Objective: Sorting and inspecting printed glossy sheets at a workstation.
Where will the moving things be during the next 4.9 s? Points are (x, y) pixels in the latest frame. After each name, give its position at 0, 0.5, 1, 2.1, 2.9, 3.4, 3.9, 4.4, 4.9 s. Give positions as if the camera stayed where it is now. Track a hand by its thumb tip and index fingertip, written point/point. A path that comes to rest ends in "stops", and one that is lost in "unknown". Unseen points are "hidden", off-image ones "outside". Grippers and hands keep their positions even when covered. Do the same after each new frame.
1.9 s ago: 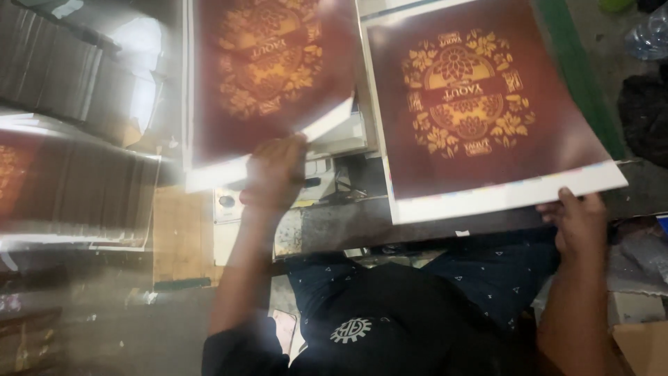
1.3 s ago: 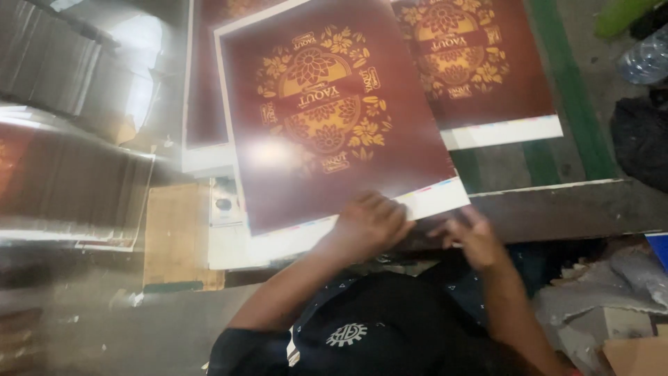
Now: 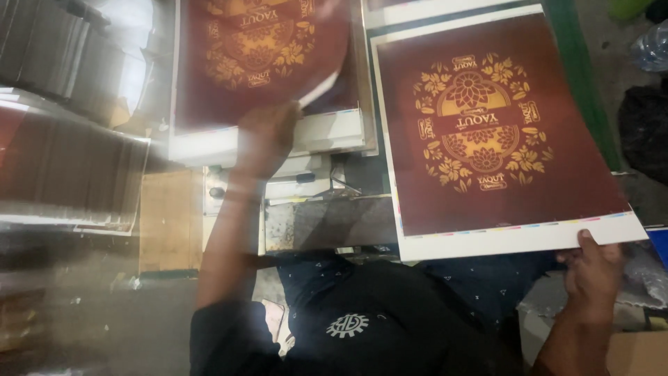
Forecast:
maroon and gold printed sheet: (488, 127) (468, 65) (457, 20) (457, 20) hidden hidden hidden hidden hidden
maroon and gold printed sheet: (261, 37) (270, 56) (333, 105) (498, 127) (428, 43) (428, 43) (428, 43) (428, 43) hidden
maroon and gold printed sheet: hidden hidden (198, 61) (266, 37) (252, 85) (305, 138) (449, 140) (466, 156) (477, 100)
maroon and gold printed sheet: hidden hidden hidden hidden hidden (197, 75) (197, 75) (197, 75) (246, 67)
left hand: (299, 117)/(297, 118) (323, 143)/(321, 142) (420, 219)/(406, 211) (311, 125)/(308, 123) (354, 181)/(345, 181) (422, 230)/(415, 212) (313, 138)/(280, 106) (306, 132)/(282, 119) (299, 115)/(287, 110)
right hand: (584, 232)/(588, 224) (551, 154)/(556, 141) (438, 218)/(427, 205) (592, 239)/(593, 233) (537, 169)/(544, 158) (442, 210)/(433, 205) (564, 231)/(574, 212) (578, 210)/(584, 198) (553, 135)/(548, 131)

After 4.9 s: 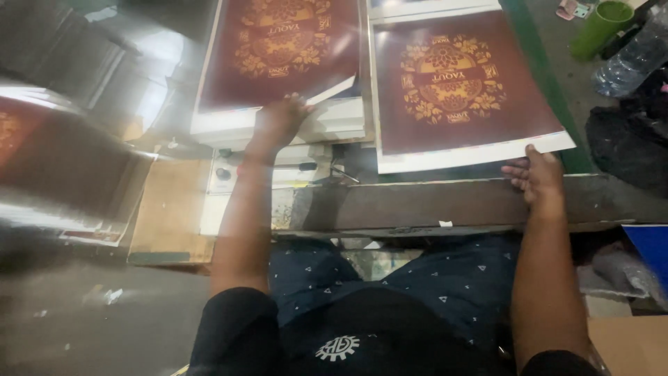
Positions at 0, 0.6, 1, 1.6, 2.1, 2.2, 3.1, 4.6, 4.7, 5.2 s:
maroon and gold printed sheet: (459, 84) outside outside outside outside outside hidden hidden hidden hidden
maroon and gold printed sheet: (282, 37) (307, 17) (343, 42) (476, 95) (467, 86) (463, 78) outside outside outside hidden
maroon and gold printed sheet: hidden hidden (237, 42) (237, 42) (296, 28) (296, 27) (365, 63) (448, 39) (449, 28) outside
maroon and gold printed sheet: hidden hidden hidden hidden hidden hidden (247, 29) (288, 4) outside (360, 35)
left hand: (312, 109)/(301, 106) (303, 109)/(300, 99) (362, 157)/(360, 144) (327, 125)/(308, 96) (318, 119)/(303, 111) (316, 115)/(304, 111) (407, 192)/(405, 175) (306, 95)/(307, 98) (309, 91)/(309, 90) (415, 176)/(412, 161)
right hand: (530, 145)/(525, 145) (429, 193)/(424, 180) (382, 167)/(372, 155) (524, 202)/(527, 190) (513, 165)/(511, 157) (507, 150)/(504, 144) (428, 183)/(422, 176) (511, 123)/(511, 119) (505, 124)/(508, 121) (430, 180)/(423, 182)

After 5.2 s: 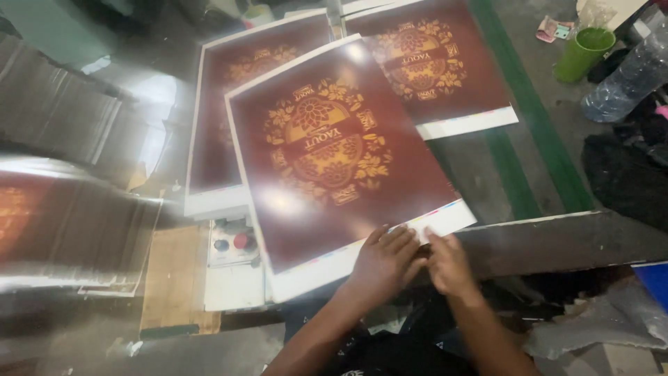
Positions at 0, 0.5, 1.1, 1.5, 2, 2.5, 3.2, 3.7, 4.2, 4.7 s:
maroon and gold printed sheet: (332, 151) (451, 151) (473, 159) (445, 119) (442, 69) (442, 69) (442, 69) hidden hidden hidden
maroon and gold printed sheet: (224, 89) (224, 89) (275, 103) (270, 103) (296, 116) (378, 149) (456, 159) (437, 107) (456, 89) (456, 89)
maroon and gold printed sheet: hidden hidden hidden hidden (205, 126) (205, 126) (268, 108) (261, 107) (340, 148) (437, 158)
left hand: (415, 256)/(410, 240) (328, 188)/(299, 157) (302, 173)/(303, 169) (303, 176)/(304, 178) (357, 203)/(356, 200) (343, 201)/(346, 196) (305, 187)/(294, 182) (288, 170)/(288, 173) (413, 252)/(411, 233) (313, 187)/(302, 167)
right hand: (433, 235)/(426, 237) (556, 248)/(560, 232) (569, 253)/(578, 235) (518, 178)/(520, 171) (443, 200)/(439, 188) (489, 218)/(489, 202) (565, 233)/(568, 222) (528, 184)/(531, 176) (434, 229)/(421, 229) (551, 241)/(552, 226)

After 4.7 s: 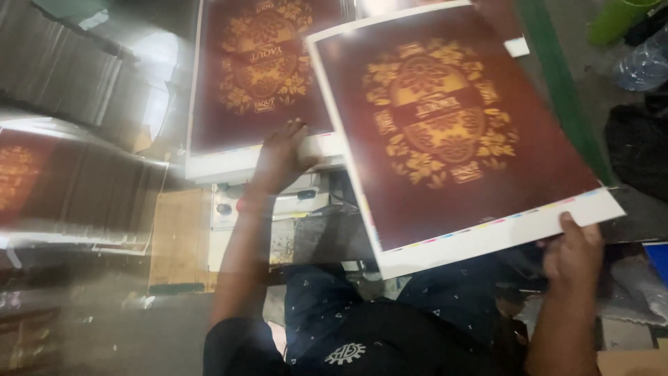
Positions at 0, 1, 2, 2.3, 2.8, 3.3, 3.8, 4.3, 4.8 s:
maroon and gold printed sheet: (449, 123) (459, 77) (431, 22) (431, 22) (431, 22) hidden hidden hidden hidden
maroon and gold printed sheet: (266, 61) (279, 81) (450, 127) (484, 147) (465, 116) (457, 56) stops
maroon and gold printed sheet: hidden hidden (265, 63) (265, 63) (270, 66) (324, 113) (388, 124) (483, 146) (470, 134)
maroon and gold printed sheet: hidden hidden hidden hidden hidden (253, 65) (253, 65) (253, 65) (266, 72)
left hand: (316, 151)/(306, 130) (319, 161)/(316, 161) (318, 164)/(308, 136) (310, 161)/(296, 141) (293, 140)/(294, 144) (408, 216)/(396, 213) (367, 181)/(366, 175) (317, 159)/(305, 129) (302, 146)/(300, 145)
right hand: (560, 215)/(564, 200) (537, 165)/(538, 156) (568, 227)/(571, 218) (595, 246)/(598, 238) (549, 200)/(552, 189) (479, 209)/(478, 194) (508, 212)/(507, 198) (595, 251)/(597, 240) (561, 233)/(563, 223)

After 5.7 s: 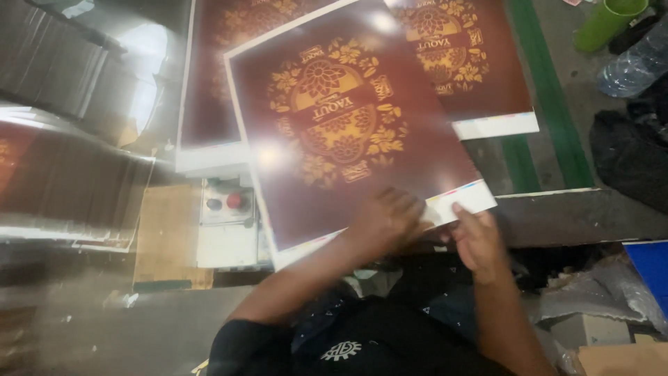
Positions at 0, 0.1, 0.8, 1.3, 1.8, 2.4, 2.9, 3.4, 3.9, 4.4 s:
maroon and gold printed sheet: (342, 120) (363, 122) (480, 150) (463, 129) (428, 36) (428, 36) (428, 36) (428, 36) hidden hidden
maroon and gold printed sheet: (211, 68) (211, 68) (266, 56) (277, 80) (312, 112) (403, 134) (477, 151) (459, 134) (454, 71) (454, 71)
maroon and gold printed sheet: hidden hidden hidden hidden (258, 59) (258, 59) (258, 59) (277, 75) (304, 105) (366, 124)
left hand: (424, 223)/(413, 210) (390, 197)/(386, 185) (303, 149)/(294, 143) (317, 156)/(316, 154) (399, 216)/(386, 214) (330, 156)/(330, 156) (311, 155)/(298, 134) (305, 150)/(306, 150) (385, 212)/(373, 204) (383, 198)/(376, 186)
right hand: (458, 208)/(451, 201) (479, 205)/(474, 195) (590, 256)/(592, 244) (557, 216)/(562, 205) (487, 216)/(487, 202) (526, 219)/(527, 206) (590, 257)/(590, 246) (551, 229)/(555, 217) (493, 212)/(493, 198) (480, 213)/(476, 200)

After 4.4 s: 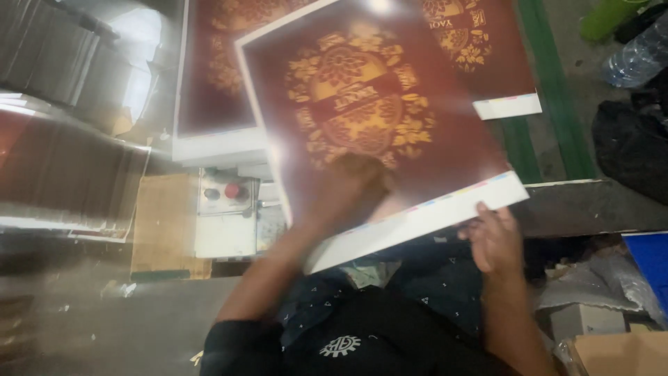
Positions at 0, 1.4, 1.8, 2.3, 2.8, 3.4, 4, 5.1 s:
maroon and gold printed sheet: (367, 113) (457, 98) (445, 54) (445, 54) (445, 54) (445, 54) hidden hidden
maroon and gold printed sheet: (221, 57) (278, 86) (331, 123) (376, 138) (478, 157) (463, 131) (461, 88) (461, 88)
maroon and gold printed sheet: hidden hidden (208, 56) (208, 56) (208, 56) (248, 74) (279, 130) (469, 147)
left hand: (383, 188)/(376, 177) (341, 166)/(334, 168) (419, 231)/(406, 223) (335, 203)/(330, 190) (311, 143)/(277, 109) (295, 138)/(288, 135) (315, 148)/(314, 155) (308, 148)/(280, 120)
right hand: (480, 205)/(476, 192) (538, 196)/(541, 185) (433, 232)/(418, 226) (491, 226)/(492, 210) (577, 270)/(578, 257) (537, 212)/(538, 201) (461, 223)/(459, 205) (559, 260)/(571, 240)

